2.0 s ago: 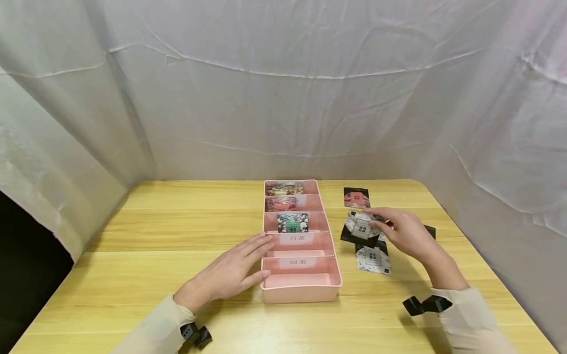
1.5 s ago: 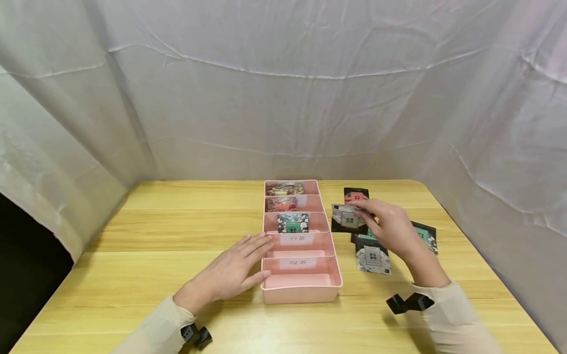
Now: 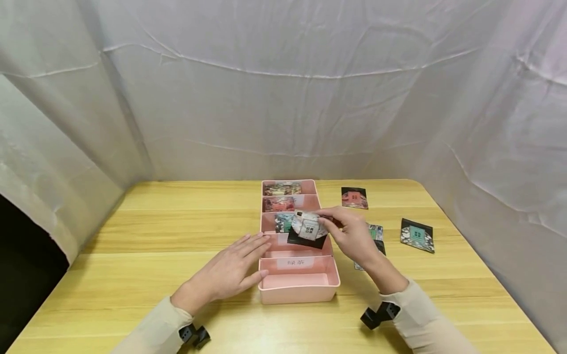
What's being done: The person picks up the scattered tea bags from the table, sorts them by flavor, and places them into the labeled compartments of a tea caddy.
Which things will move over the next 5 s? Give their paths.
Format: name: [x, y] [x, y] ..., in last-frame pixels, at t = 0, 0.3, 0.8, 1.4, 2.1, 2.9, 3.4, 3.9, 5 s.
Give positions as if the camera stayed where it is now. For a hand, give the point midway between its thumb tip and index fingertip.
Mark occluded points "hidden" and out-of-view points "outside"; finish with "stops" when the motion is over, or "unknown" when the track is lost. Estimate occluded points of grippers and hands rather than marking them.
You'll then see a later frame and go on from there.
white and black tea bag: [307, 230] [304, 238] [298, 246] [297, 249] [299, 246] stops
white and black tea bag: [359, 265] [359, 265] [359, 265] [359, 265] [359, 265] [359, 265] [359, 265] [359, 265] [367, 251]
right hand: [318, 218] [311, 224] [302, 237] [302, 244] [309, 239] [339, 230] [359, 237] [371, 241] [377, 247]

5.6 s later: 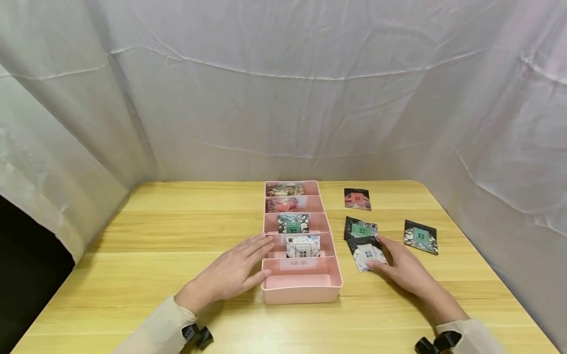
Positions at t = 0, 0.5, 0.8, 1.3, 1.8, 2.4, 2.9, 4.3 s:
white and black tea bag: [367, 254] [363, 252] [364, 252] [366, 251] [366, 247] [361, 245] [353, 234] hidden
right hand: [374, 248] [373, 248] [373, 248] [375, 247] [378, 242] [377, 239] [371, 230] unknown

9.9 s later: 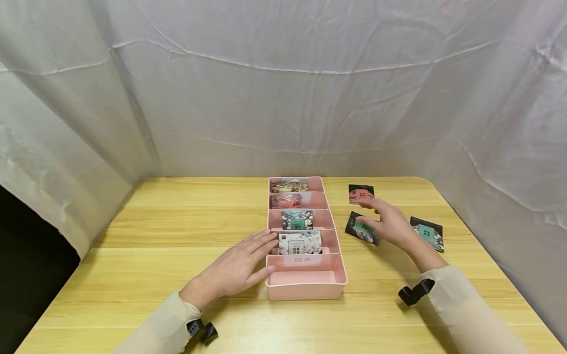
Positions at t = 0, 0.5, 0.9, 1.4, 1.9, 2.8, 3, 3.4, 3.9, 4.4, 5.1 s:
green and black tea bag: [361, 228] [361, 228] [364, 227] [363, 227] [363, 228] [362, 228] [360, 228] [358, 229] [354, 226] [352, 219] [347, 221]
right hand: [359, 210] [364, 217] [367, 221] [368, 224] [368, 226] [367, 222] [366, 222] [363, 221] [361, 218] [363, 211] [359, 210]

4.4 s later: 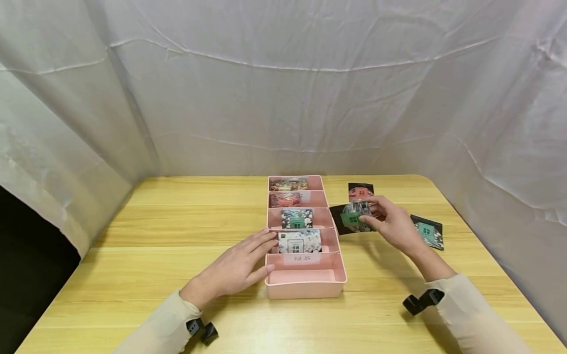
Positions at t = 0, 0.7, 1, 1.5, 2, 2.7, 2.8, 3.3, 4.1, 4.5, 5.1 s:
green and black tea bag: [351, 217] [346, 219] [344, 220] [336, 224] [324, 232] [309, 253] [305, 257] [302, 269] stops
right hand: [363, 209] [359, 208] [355, 210] [348, 212] [334, 221] [312, 242] [309, 246] [299, 261] [304, 258] [320, 246] [348, 232]

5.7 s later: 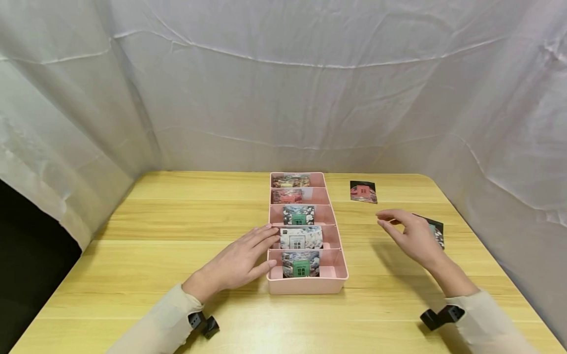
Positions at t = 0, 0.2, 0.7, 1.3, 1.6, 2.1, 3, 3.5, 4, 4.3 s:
teal and black floral tea bag: [434, 231] [434, 231] [434, 231] [434, 231] [427, 230] [426, 229] [417, 223] [414, 218] [404, 214] [397, 209]
right hand: [380, 219] [389, 216] [411, 215] [425, 219] [429, 222] [430, 224] [426, 222] [423, 218] [417, 216] [413, 208]

